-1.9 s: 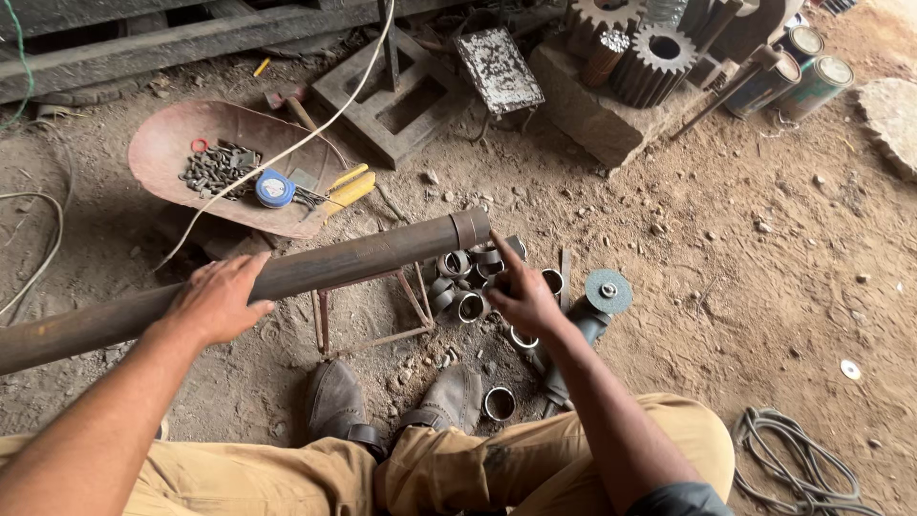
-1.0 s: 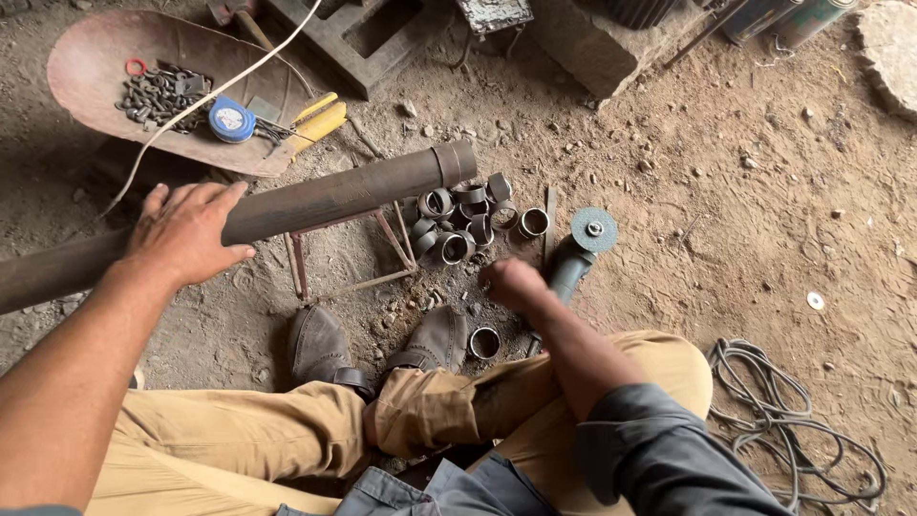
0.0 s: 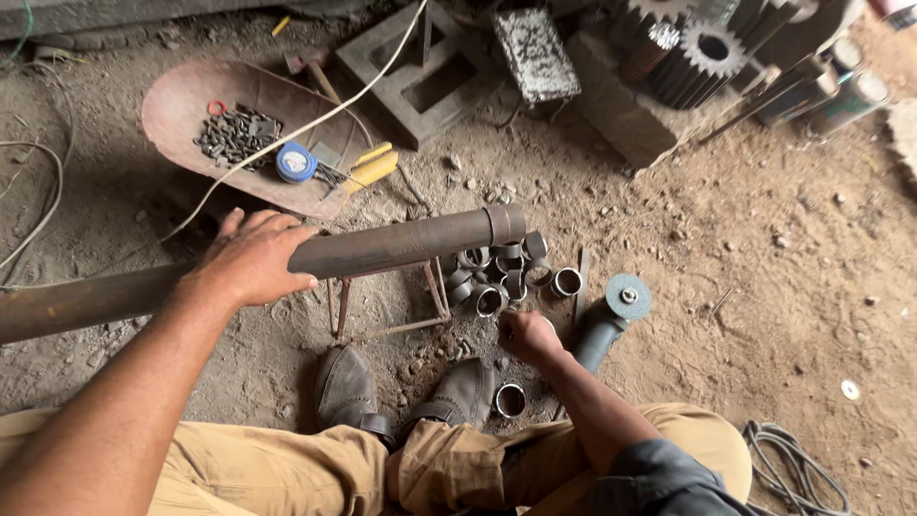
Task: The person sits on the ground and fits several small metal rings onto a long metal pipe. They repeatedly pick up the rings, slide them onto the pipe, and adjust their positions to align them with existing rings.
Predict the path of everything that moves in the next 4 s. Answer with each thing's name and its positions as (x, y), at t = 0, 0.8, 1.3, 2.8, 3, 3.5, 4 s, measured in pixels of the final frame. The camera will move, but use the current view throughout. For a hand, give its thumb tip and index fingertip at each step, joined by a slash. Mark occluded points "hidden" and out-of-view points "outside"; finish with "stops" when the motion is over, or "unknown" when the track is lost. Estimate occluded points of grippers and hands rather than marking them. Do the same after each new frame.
long rusty metal pipe: (269, 267) (247, 268) (248, 265) (229, 267) (218, 273) (247, 269) (247, 270)
left hand: (313, 287)/(311, 225) (311, 290)/(307, 228) (313, 294)/(309, 231) (298, 278)/(293, 244) (293, 282)/(290, 249) (276, 273)/(280, 241) (277, 268)/(281, 239)
right hand: (504, 331)/(503, 330) (491, 193)/(486, 185) (482, 196)/(475, 184) (508, 189)/(493, 175) (514, 197)/(495, 180) (504, 200)/(491, 187) (503, 193)/(485, 176)

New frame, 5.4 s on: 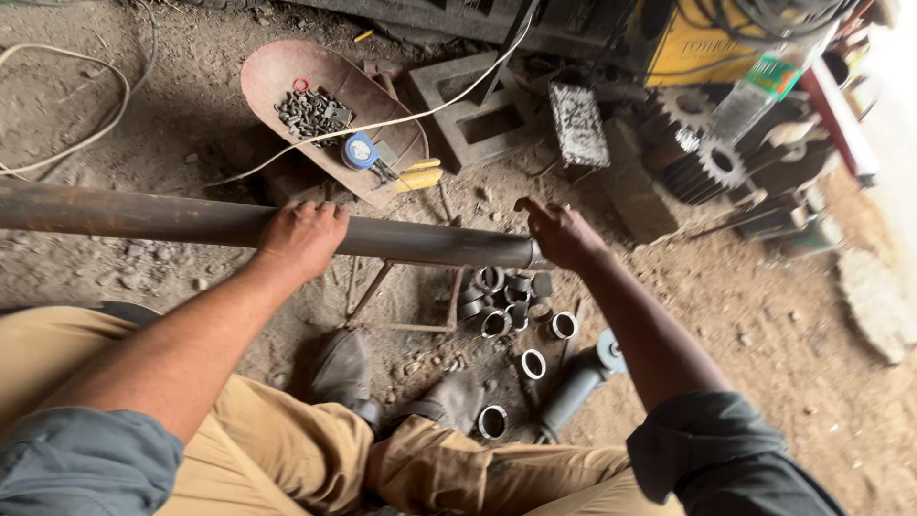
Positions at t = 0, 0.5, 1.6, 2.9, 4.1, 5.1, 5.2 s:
long rusty metal pipe: (279, 229) (274, 228) (268, 227) (271, 225) (268, 222) (286, 219) (298, 220)
left hand: (319, 240)/(338, 206) (326, 255)/(334, 212) (331, 260)/(328, 217) (319, 235)/(337, 206) (313, 235)/(335, 203) (341, 263)/(359, 196) (366, 274)/(385, 204)
right hand: (528, 222)/(516, 207) (531, 220)/(520, 205) (526, 217)/(514, 200) (525, 217)/(515, 200) (526, 215)/(514, 198) (535, 297)/(535, 293) (526, 321)/(521, 313)

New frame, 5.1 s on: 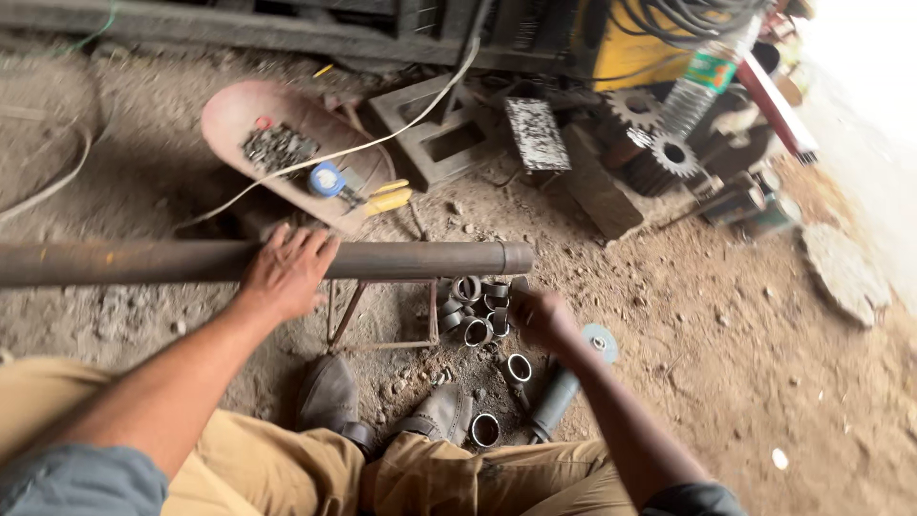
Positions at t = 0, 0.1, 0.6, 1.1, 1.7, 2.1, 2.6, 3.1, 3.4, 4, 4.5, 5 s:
long rusty metal pipe: (266, 261) (278, 261) (308, 261) (317, 258) (318, 256) (320, 254) (320, 254) (325, 250) (329, 251) (330, 251) (327, 250) (322, 251)
left hand: (323, 299)/(337, 233) (348, 307)/(362, 238) (534, 297)/(536, 234) (534, 298)/(521, 240) (518, 284)/(508, 254) (501, 277)/(500, 256) (497, 282)/(498, 248) (495, 278)/(495, 246) (503, 283)/(493, 246) (508, 284)/(499, 241) (508, 283)/(500, 248) (507, 284)/(497, 249)
right hand: (518, 316)/(518, 312) (510, 340)/(505, 333) (538, 372)/(538, 348) (541, 296)/(562, 232) (534, 279)/(535, 242) (537, 279)/(538, 242) (533, 324)/(565, 273) (515, 379)/(518, 338) (512, 384)/(513, 340) stops

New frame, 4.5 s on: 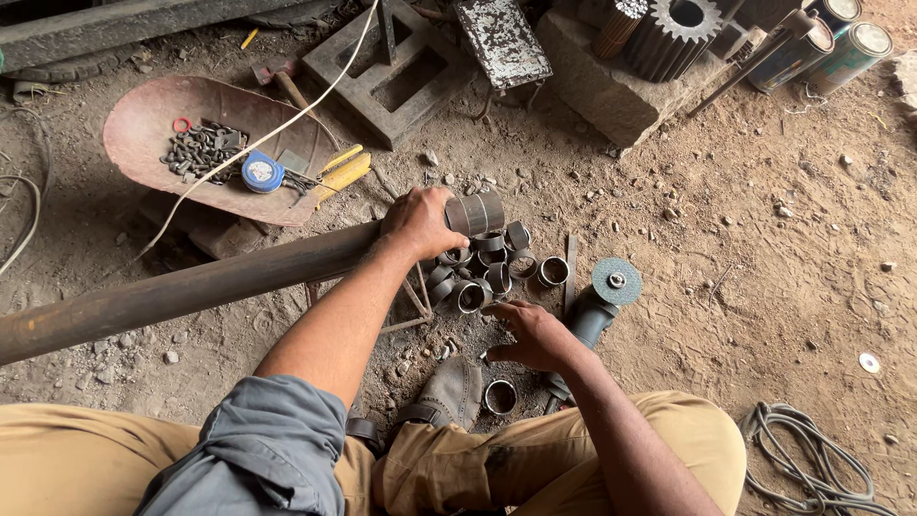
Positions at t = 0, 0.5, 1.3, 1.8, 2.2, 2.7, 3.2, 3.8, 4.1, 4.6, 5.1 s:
right hand: (488, 360)/(484, 308) (488, 360)/(483, 310) (489, 361)/(482, 311) (489, 362)/(482, 309) (490, 362)/(483, 311) (489, 363)/(482, 313) (489, 364)/(482, 313) (490, 363)/(482, 311) (491, 363)/(479, 311) (486, 352)/(481, 297) (488, 238)/(479, 186)

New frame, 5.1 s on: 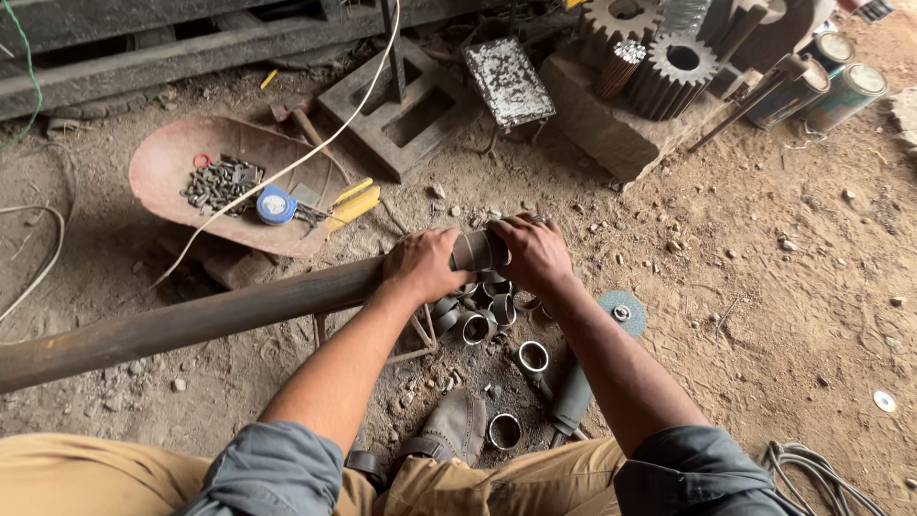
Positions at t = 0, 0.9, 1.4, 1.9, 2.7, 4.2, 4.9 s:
left hand: (463, 276)/(453, 237) (480, 280)/(458, 255) (473, 279)/(456, 253) (470, 279)/(456, 254) (462, 275)/(454, 240) (474, 277)/(458, 246) (478, 277)/(461, 246)

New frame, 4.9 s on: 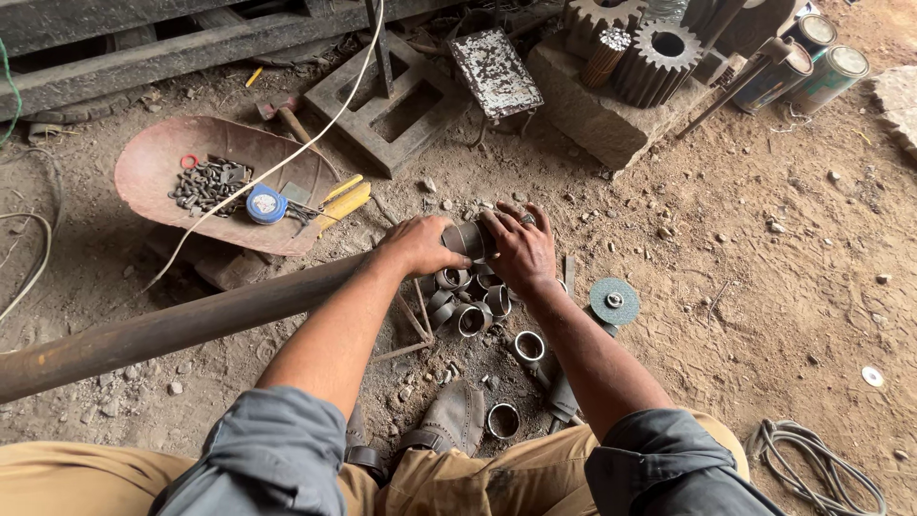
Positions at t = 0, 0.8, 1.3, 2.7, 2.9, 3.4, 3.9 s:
left hand: (468, 270)/(450, 239) (439, 260)/(442, 243) (435, 256)/(442, 241) (266, 326)/(277, 282) (269, 329)/(269, 280) (276, 330)/(279, 270) (436, 296)/(425, 227)
right hand: (482, 258)/(482, 212) (488, 253)/(482, 224) (489, 260)/(480, 217) (515, 349)/(516, 315) (516, 360)/(516, 324) (520, 363)/(519, 330) (514, 379)/(507, 343)

